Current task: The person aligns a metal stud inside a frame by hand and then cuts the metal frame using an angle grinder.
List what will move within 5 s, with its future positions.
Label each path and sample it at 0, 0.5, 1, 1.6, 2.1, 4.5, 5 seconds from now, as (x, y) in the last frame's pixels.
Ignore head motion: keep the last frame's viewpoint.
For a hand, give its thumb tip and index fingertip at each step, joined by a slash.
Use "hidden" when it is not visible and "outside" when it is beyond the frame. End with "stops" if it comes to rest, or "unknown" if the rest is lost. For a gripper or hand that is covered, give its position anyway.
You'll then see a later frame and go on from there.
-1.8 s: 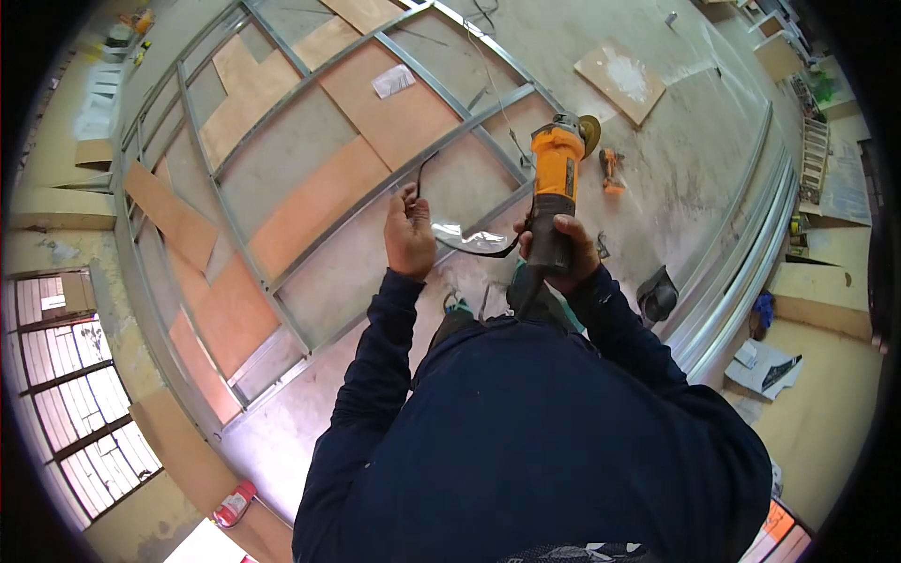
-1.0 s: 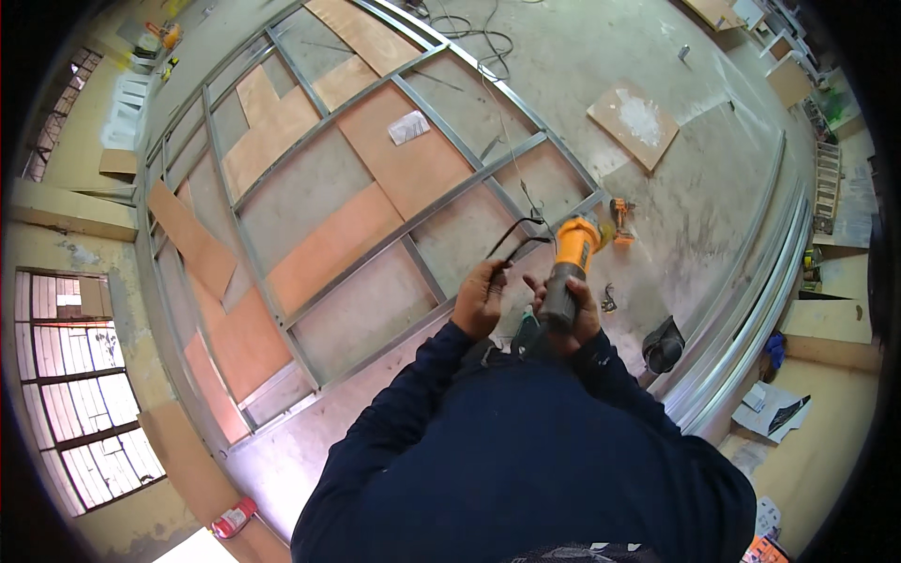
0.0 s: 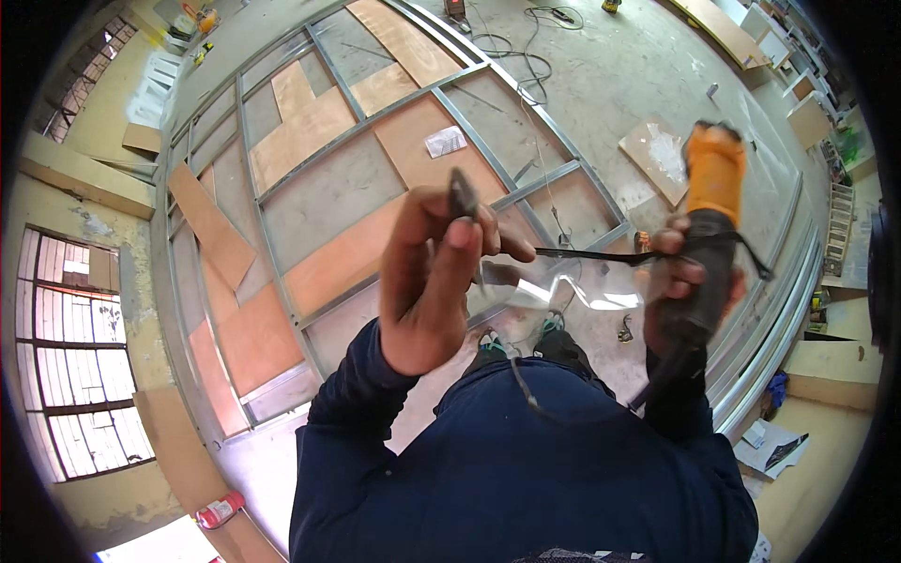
orange and black corded angle grinder: (708, 225) (790, 269) (851, 316) (829, 211) (829, 212) (570, 129) (595, 81)
clear safety glasses with black frame: (570, 286) (793, 300) hidden hidden hidden hidden hidden
right hand: (748, 274)/(686, 222) (873, 318)/(867, 236) unknown

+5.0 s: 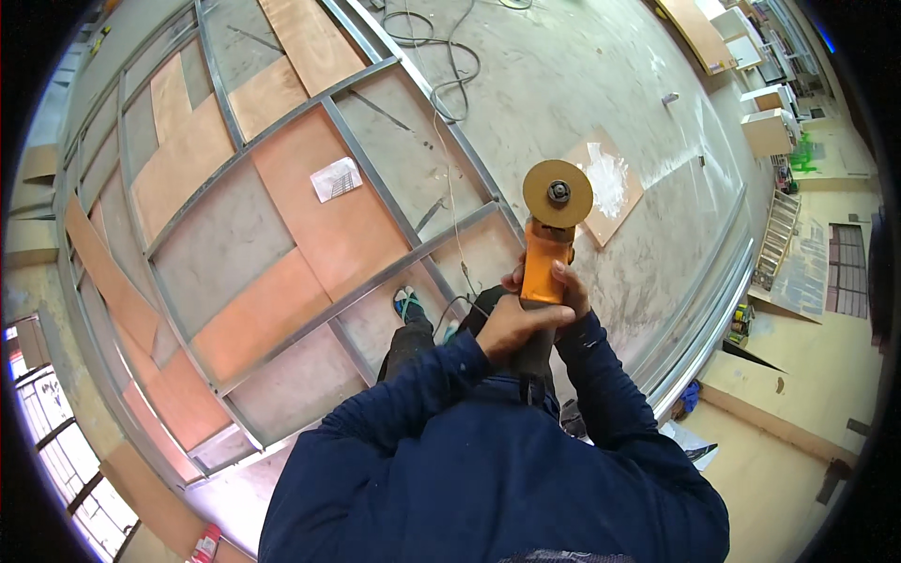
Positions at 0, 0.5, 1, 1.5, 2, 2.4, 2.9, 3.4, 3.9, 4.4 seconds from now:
orange and black corded angle grinder: (545, 270) (545, 205) (552, 208) (536, 188) (515, 192) stops
left hand: (564, 321)/(557, 302) (572, 246)/(567, 245) (576, 232)/(572, 232) (550, 260)/(540, 265) (545, 280)/(526, 290) stops
right hand: (562, 262)/(521, 256) (568, 188)/(535, 200) (560, 190)/(545, 208) (528, 193)/(530, 192) (514, 201)/(519, 195) (512, 203)/(517, 200) stops

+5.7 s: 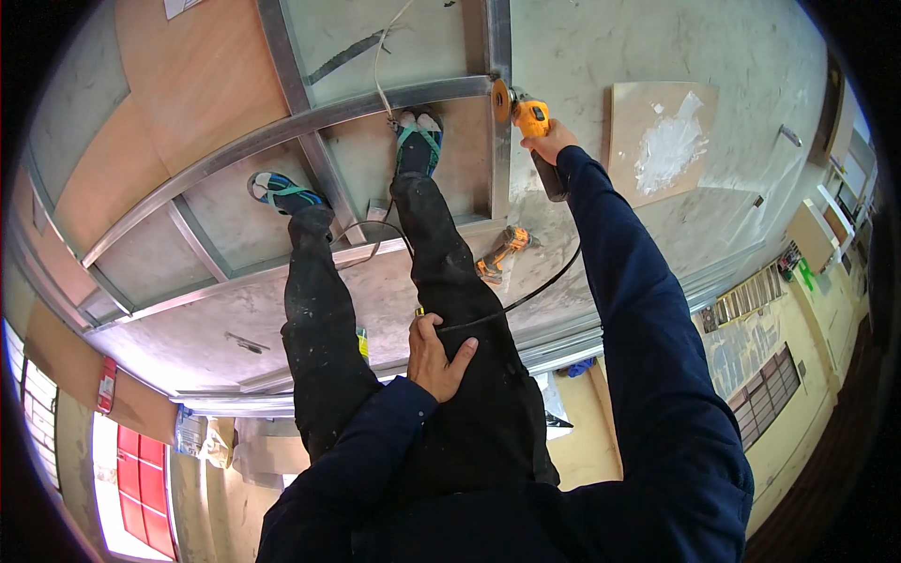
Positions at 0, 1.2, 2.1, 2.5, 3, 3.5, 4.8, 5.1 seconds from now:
orange and black corded angle grinder: (535, 129) (532, 91) (602, 86) outside hidden hidden hidden hidden
left hand: (471, 342)/(439, 322) (476, 337)/(443, 317) (475, 221)/(443, 219) (389, 94)/(374, 84) outside outside unknown
right hand: (525, 144)/(540, 134) (524, 108)/(539, 100) (588, 94)/(593, 89) outside unknown

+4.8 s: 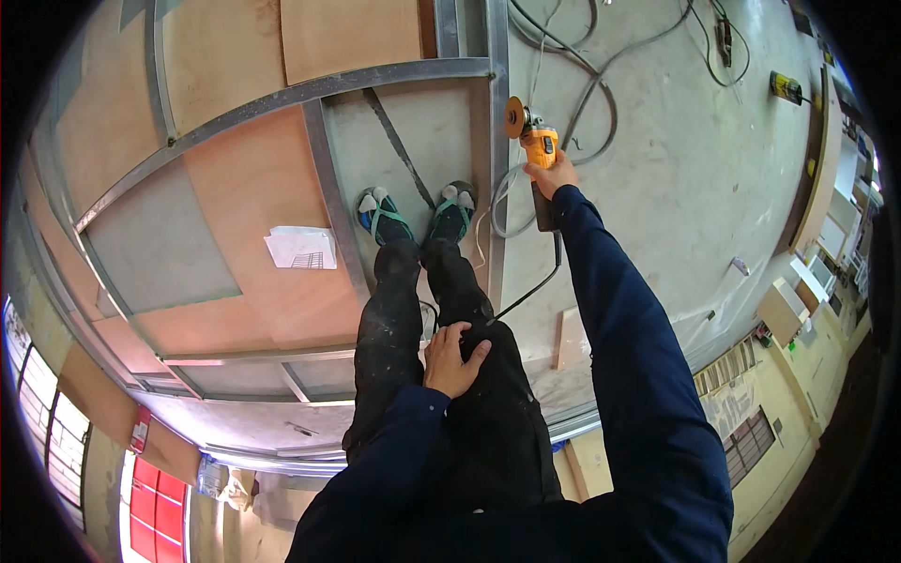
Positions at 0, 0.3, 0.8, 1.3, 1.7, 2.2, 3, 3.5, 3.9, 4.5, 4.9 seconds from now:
orange and black corded angle grinder: (541, 155) (528, 134) (525, 123) (523, 114) (523, 114) (530, 132) (703, 306) (818, 340) hidden hidden hidden
left hand: (488, 345)/(468, 328) (501, 333)/(482, 315) (504, 323)/(485, 304) (505, 319)/(484, 298) (505, 320)/(485, 298) (480, 308)/(471, 303) outside outside outside/(262, 542) unknown
right hand: (528, 167)/(546, 157) (516, 145)/(534, 136) (511, 133)/(530, 125) (510, 123)/(529, 116) (509, 124)/(527, 116) (516, 143)/(532, 138) (706, 310)/(665, 307) (840, 336)/(788, 326) unknown

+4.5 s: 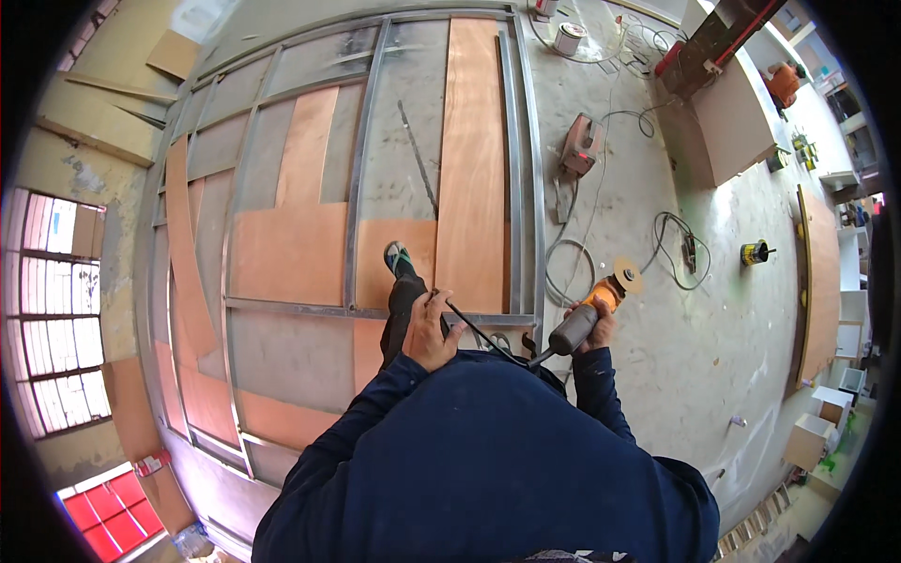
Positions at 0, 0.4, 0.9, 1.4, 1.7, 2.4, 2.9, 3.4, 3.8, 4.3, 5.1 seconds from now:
orange and black corded angle grinder: (597, 305) (537, 223) (545, 150) (547, 122) (530, 85) outside outside outside outside outside outside
left hand: (460, 322)/(448, 292) (394, 224)/(393, 196) (273, 325)/(272, 322) (277, 174)/(277, 181) (320, 122)/(320, 126) (353, 71)/(352, 79) (333, 61)/(333, 66) (373, 64)/(375, 73) (366, 49)/(368, 57) (337, 28)/(338, 35) (448, 13)/(453, 20)
right hand: (599, 296)/(584, 300) (537, 211)/(528, 217) (536, 134)/(558, 150) (537, 117)/(560, 120) (522, 82)/(535, 86) outside outside outside outside outside outside

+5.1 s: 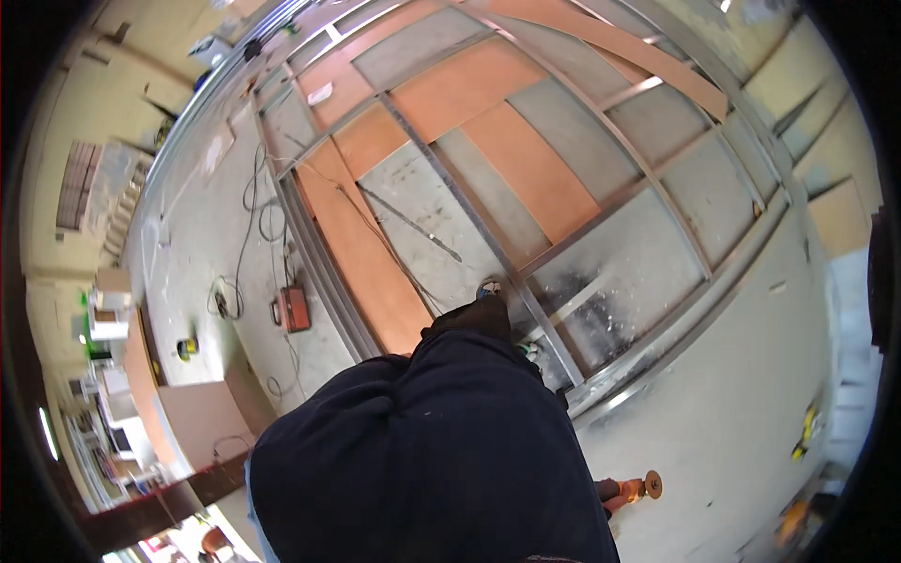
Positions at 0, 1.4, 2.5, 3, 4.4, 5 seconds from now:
orange and black corded angle grinder: (626, 491) (741, 402) (797, 317) (758, 304) (702, 304) (704, 308)
left hand: (415, 365)/(410, 361) (485, 251)/(480, 254) (624, 202)/(610, 208) (658, 237)/(641, 214) (673, 254)/(662, 228) (675, 251)/(664, 226)
right hand: (631, 466)/(624, 465) (749, 398)/(738, 398) (798, 311)/(796, 318) (754, 299)/(756, 305) (699, 303)/(702, 309) (701, 305)/(705, 312)

